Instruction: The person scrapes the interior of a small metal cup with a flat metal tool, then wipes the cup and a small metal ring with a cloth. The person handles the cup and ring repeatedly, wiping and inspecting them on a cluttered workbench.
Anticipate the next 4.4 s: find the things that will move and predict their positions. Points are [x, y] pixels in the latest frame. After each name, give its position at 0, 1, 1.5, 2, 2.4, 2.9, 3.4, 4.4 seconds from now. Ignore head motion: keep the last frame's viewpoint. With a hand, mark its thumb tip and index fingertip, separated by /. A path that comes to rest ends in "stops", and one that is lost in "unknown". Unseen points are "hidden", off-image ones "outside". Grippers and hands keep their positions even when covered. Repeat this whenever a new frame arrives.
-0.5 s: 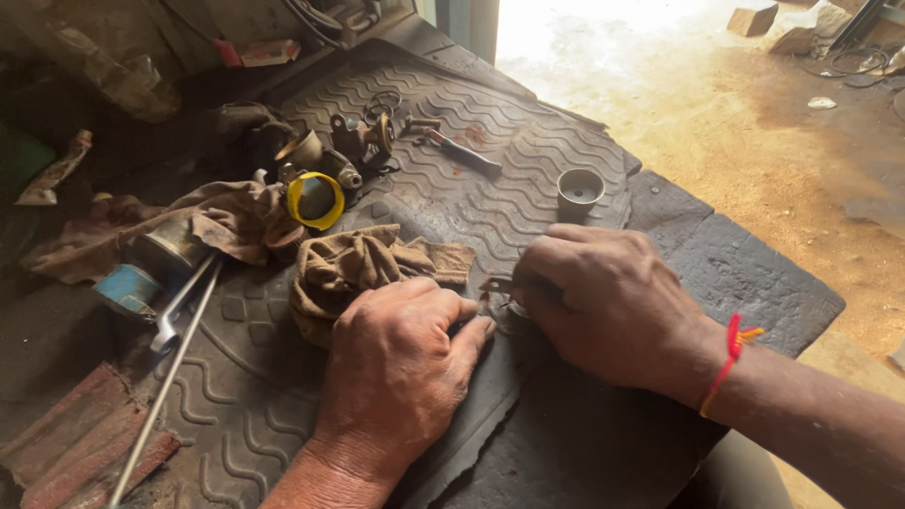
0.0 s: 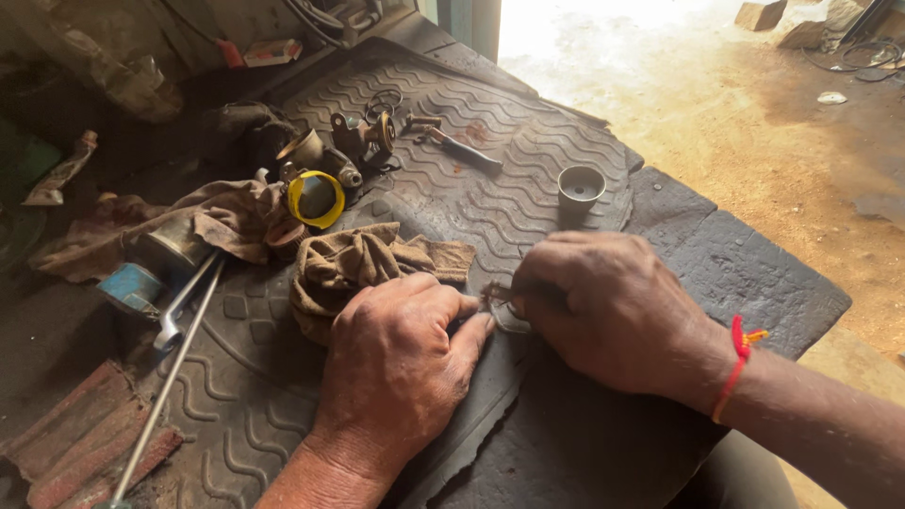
left hand: [487, 321]/[465, 318] [484, 316]/[456, 330] [483, 316]/[452, 332] [482, 314]/[452, 331] [486, 315]/[457, 325] [484, 319]/[448, 333] stops

